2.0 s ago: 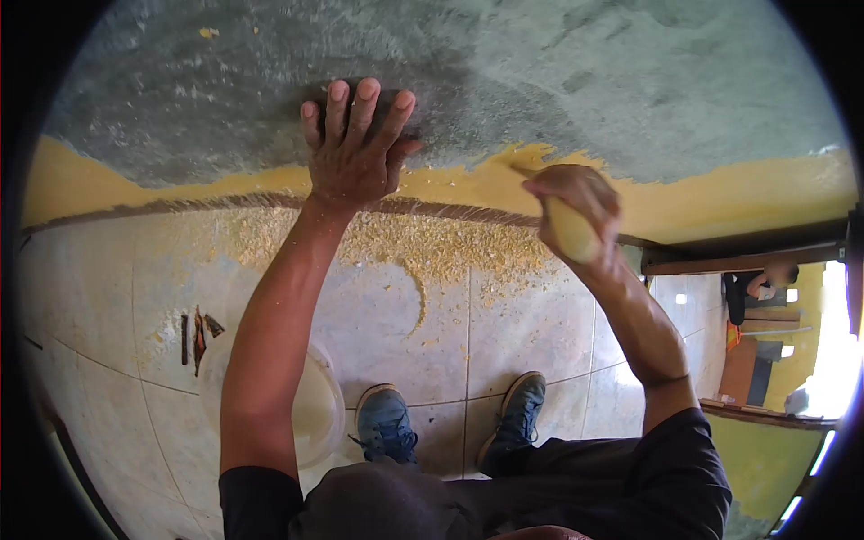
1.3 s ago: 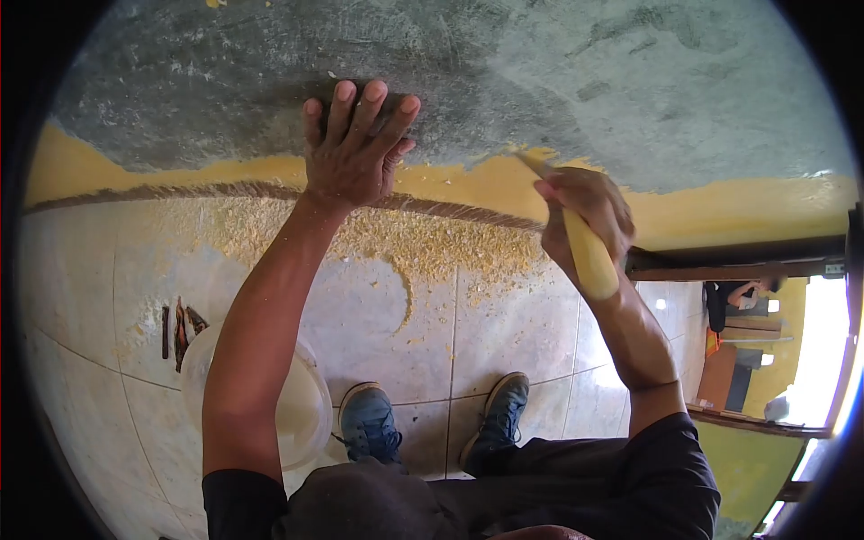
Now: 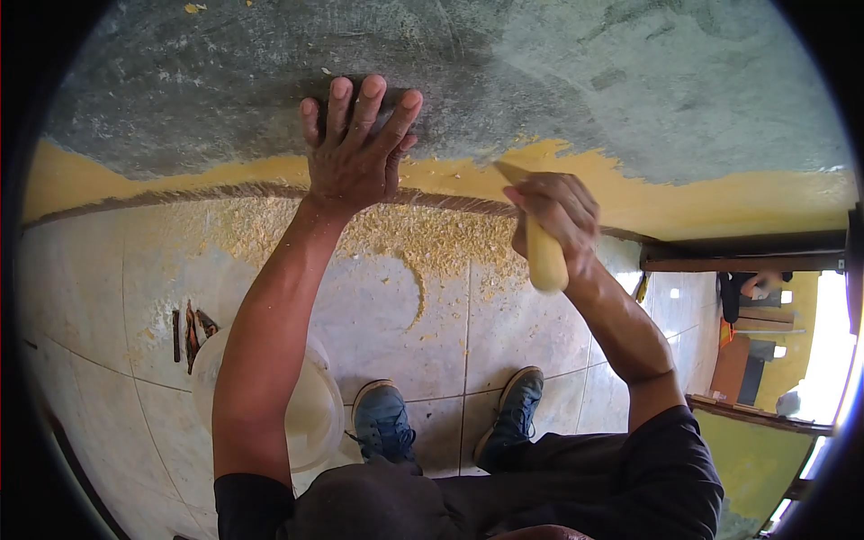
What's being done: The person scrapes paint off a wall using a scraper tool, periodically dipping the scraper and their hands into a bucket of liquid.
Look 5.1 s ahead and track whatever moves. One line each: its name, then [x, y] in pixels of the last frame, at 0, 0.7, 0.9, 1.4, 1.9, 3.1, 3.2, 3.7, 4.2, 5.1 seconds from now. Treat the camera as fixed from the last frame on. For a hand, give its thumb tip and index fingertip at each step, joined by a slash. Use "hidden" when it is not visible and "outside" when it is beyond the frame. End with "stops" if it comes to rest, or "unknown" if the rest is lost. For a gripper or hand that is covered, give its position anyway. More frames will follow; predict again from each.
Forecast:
paint scraper with wooden handle: [537, 232] [506, 218] [545, 232] [560, 219] [544, 225] [495, 224] [481, 221] [477, 214] [472, 232] [615, 276]
right hand: [498, 205]/[508, 200] [491, 208]/[492, 198] [509, 207]/[513, 197] [521, 171]/[525, 182] [519, 183]/[516, 195] [475, 205]/[480, 195] [462, 203]/[468, 196] [454, 200]/[456, 190] [448, 208]/[454, 204] [595, 266]/[601, 259]

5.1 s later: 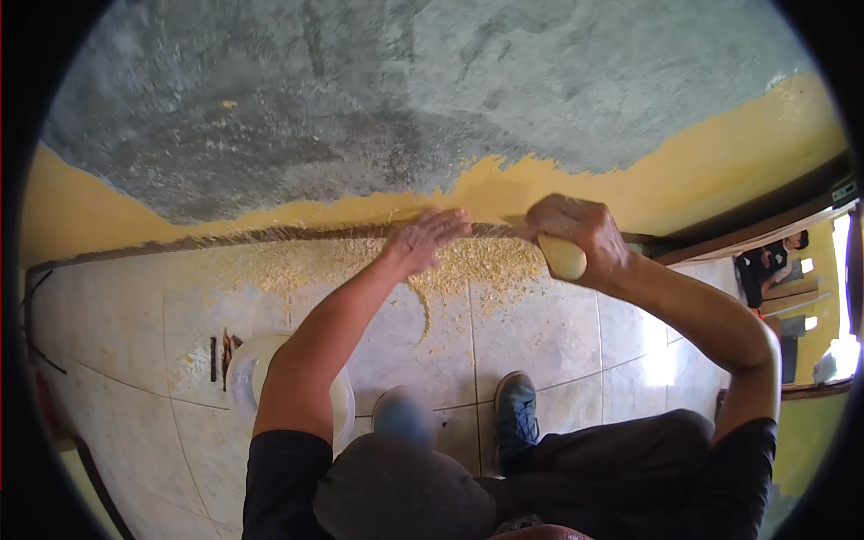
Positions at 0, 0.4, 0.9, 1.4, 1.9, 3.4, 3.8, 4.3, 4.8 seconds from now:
paint scraper with wooden handle: [553, 250] [579, 242] [583, 187] [552, 188] [532, 201] [548, 203] [520, 218] [526, 210] [534, 204]
left hand: [447, 260]/[469, 219] [437, 197]/[494, 162] [463, 274]/[491, 225] [472, 255]/[444, 208] [448, 238]/[411, 181] [372, 198]/[342, 159] stops
right hand: [537, 245]/[534, 236] [562, 238]/[572, 232] [557, 181]/[571, 179] [535, 173]/[528, 173] [508, 189]/[508, 182] [512, 185]/[515, 177] [498, 198]/[496, 194] [494, 196]/[494, 188] [499, 198]/[504, 186]

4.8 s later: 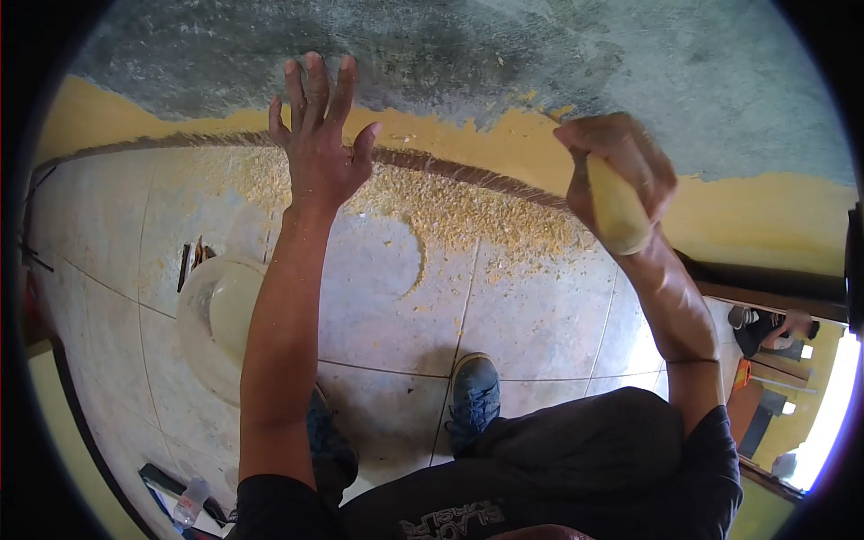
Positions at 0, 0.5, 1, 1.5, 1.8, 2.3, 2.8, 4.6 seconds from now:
paint scraper with wooden handle: [603, 184] [573, 196] [572, 188] [544, 189] [518, 185] [581, 212] [646, 225] hidden
left hand: [381, 120]/[346, 61] [377, 117]/[350, 61] [385, 118]/[351, 59] [376, 115]/[356, 59] [383, 119]/[363, 61] [524, 127]/[501, 41] [488, 125]/[573, 127] unknown
right hand: [556, 158]/[568, 144] [537, 166]/[542, 150] [538, 165]/[539, 150] [516, 161]/[517, 143] [503, 169]/[511, 148] [568, 210]/[570, 202] [618, 214]/[630, 215] unknown

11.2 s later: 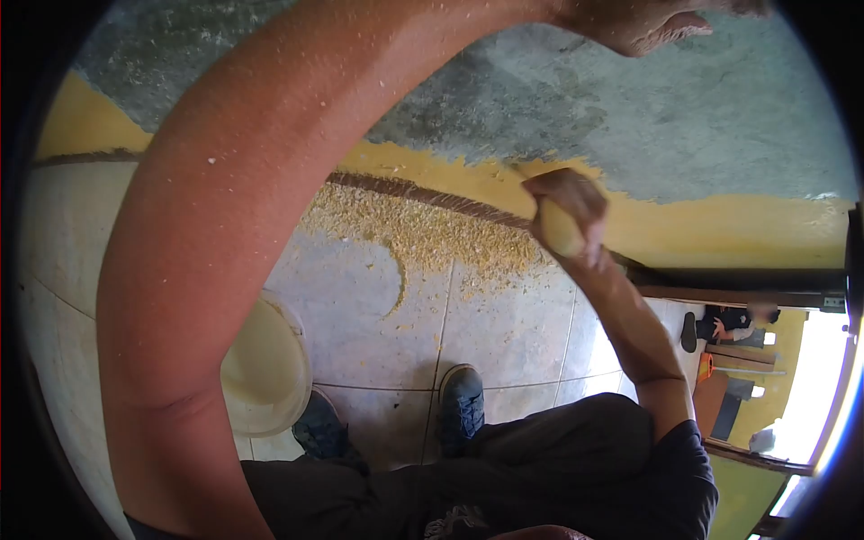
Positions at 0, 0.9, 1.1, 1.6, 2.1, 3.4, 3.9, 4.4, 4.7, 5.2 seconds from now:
paint scraper with wooden handle: hidden [513, 220] [507, 212] [537, 211] [509, 221] [538, 220] [548, 223] [536, 226] [593, 252] [636, 223]

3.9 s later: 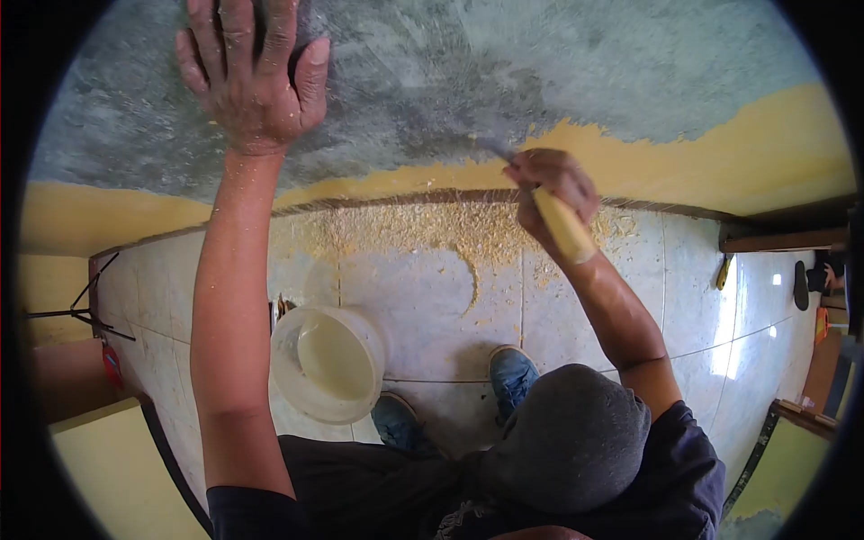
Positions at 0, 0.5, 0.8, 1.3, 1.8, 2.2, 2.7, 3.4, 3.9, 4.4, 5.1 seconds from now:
paint scraper with wooden handle: [543, 202] [542, 206] [615, 218] [634, 175] [613, 173] [615, 179] [592, 173] [570, 202] [536, 214] [544, 216] [532, 209]
left hand: [304, 45]/outside [433, 146]/[412, 98] [477, 153]/[459, 112] [399, 8]/outside outside [364, 1]/outside outside [383, 13]/outside outside unknown
right hand: [510, 168]/[517, 171] [520, 189]/[524, 190] [587, 195]/[601, 197] [589, 149]/[611, 161] [565, 149]/[568, 152] [570, 139]/[583, 149] [554, 159]/[565, 160] [543, 183]/[544, 175] [524, 195]/[520, 185] [516, 196]/[523, 191] [509, 195]/[508, 181]

